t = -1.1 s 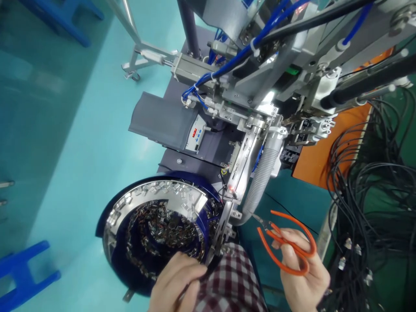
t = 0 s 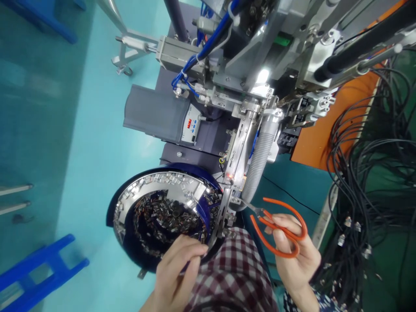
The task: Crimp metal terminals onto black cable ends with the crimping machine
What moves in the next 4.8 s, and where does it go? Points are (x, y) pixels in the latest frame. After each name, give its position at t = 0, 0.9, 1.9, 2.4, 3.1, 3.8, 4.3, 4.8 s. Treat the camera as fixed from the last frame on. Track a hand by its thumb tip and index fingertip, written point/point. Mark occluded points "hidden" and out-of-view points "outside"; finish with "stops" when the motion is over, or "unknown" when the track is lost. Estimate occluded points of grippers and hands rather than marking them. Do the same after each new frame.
orange-handled scissors: (276, 225) (246, 280) (232, 283) (234, 284) stops
left hand: (194, 258)/(207, 253) (165, 294)/(171, 286) (191, 301)/(195, 278) (193, 300)/(195, 276) (196, 297)/(196, 271) (197, 295)/(198, 267) stops
right hand: (273, 229)/(275, 222) (245, 287)/(243, 276) (229, 288)/(226, 277) (230, 289)/(228, 280) (233, 289)/(230, 282) (234, 287)/(231, 281) (233, 286)/(229, 282) (233, 289)/(229, 285)

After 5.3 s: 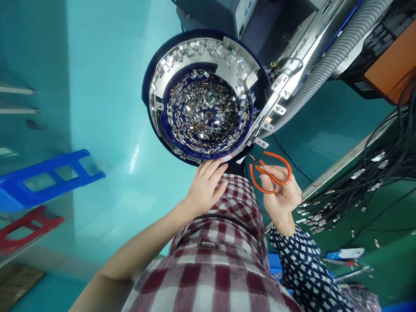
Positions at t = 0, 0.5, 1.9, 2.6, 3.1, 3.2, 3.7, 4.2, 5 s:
orange-handled scissors: (268, 172) (269, 173) (288, 150) (279, 143) (284, 140) (283, 139) (295, 144) (290, 145) (287, 136)
left hand: (225, 182)/(230, 166) (225, 183)/(229, 167) (227, 182)/(231, 167) (228, 182)/(233, 173) (228, 181)/(234, 173) stops
right hand: (263, 175)/(263, 169) (264, 176)/(264, 169) (281, 154)/(283, 146) (273, 148)/(274, 140) (278, 145)/(280, 135) (278, 143)/(279, 135) (288, 148)/(291, 140) (284, 149)/(286, 141) (279, 141)/(283, 132)

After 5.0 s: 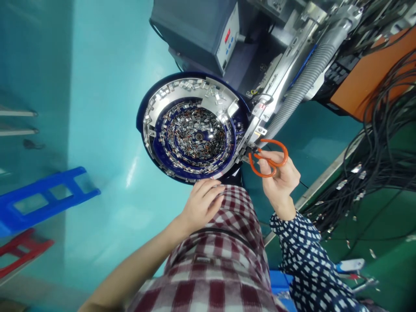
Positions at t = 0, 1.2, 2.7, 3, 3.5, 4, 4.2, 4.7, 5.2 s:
orange-handled scissors: (266, 157) (279, 138) (280, 171) (259, 192) (252, 187) (251, 183) (250, 180) (250, 184) (249, 186)
left hand: (219, 196)/(225, 190) (221, 198)/(228, 192) (218, 203)/(224, 197) (213, 205)/(219, 198) stops
right hand: (261, 161)/(261, 153) (273, 142)/(273, 134) (274, 175)/(275, 168) (255, 194)/(254, 189) (248, 189)/(247, 184) (247, 185)/(246, 180) (246, 182)/(245, 176) (246, 186)/(244, 181) (246, 187)/(244, 182)

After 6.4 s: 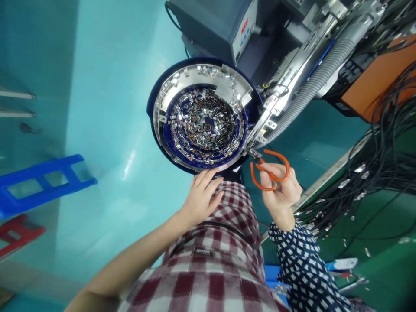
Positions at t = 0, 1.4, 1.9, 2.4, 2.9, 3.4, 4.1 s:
orange-handled scissors: (268, 169) (270, 154) (271, 151) (277, 144) (283, 138) (291, 128) (296, 121)
left hand: (220, 191)/(223, 180) (222, 189)/(226, 179) (223, 190)/(227, 180) (223, 189)/(228, 180) (224, 187)/(229, 178) (225, 188)/(231, 179) (227, 188)/(233, 181)
right hand: (261, 173)/(262, 167) (264, 158)/(265, 152) (266, 155)/(266, 148) (272, 148)/(272, 141) (277, 142)/(277, 134) (284, 132)/(284, 125) (288, 126)/(290, 118)

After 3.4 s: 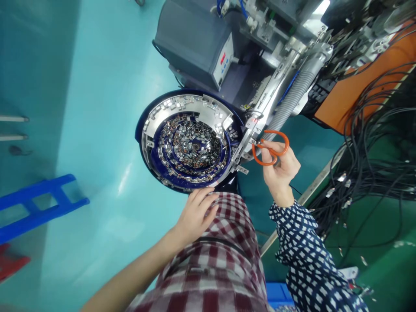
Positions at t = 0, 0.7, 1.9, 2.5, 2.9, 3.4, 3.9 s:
orange-handled scissors: (268, 147) (272, 142) (255, 198) (241, 198) (239, 194) (245, 189) (246, 191)
left hand: (214, 206)/(220, 197) (216, 205)/(221, 198) (213, 219)/(217, 210) stops
right hand: (263, 151)/(263, 144) (266, 145)/(267, 139) (253, 199)/(252, 195) (239, 201)/(237, 197) (236, 196)/(234, 192) (241, 192)/(239, 187) (242, 193)/(241, 190)

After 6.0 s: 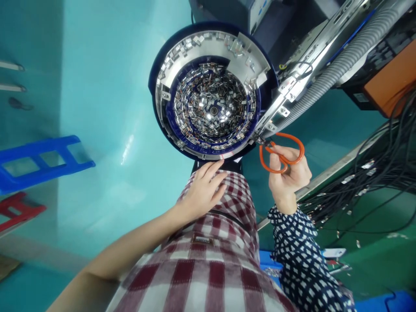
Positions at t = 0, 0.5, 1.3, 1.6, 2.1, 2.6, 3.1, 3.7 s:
orange-handled scissors: (279, 152) (279, 145) (283, 141) (287, 138) (295, 130) (301, 123) (309, 119) (309, 114)
left hand: (223, 185)/(227, 176) (223, 185)/(228, 176) (225, 185)/(230, 177) (225, 186)/(230, 177) (225, 185)/(231, 176) (226, 184)/(231, 175) (228, 182)/(233, 173) (230, 180)/(235, 172)
right hand: (272, 156)/(273, 149) (272, 148)/(275, 140) (276, 144)/(278, 137) (280, 142)/(283, 134) (288, 133)/(289, 126) (293, 127)/(295, 119) (300, 123)/(304, 114) (300, 118)/(305, 109)

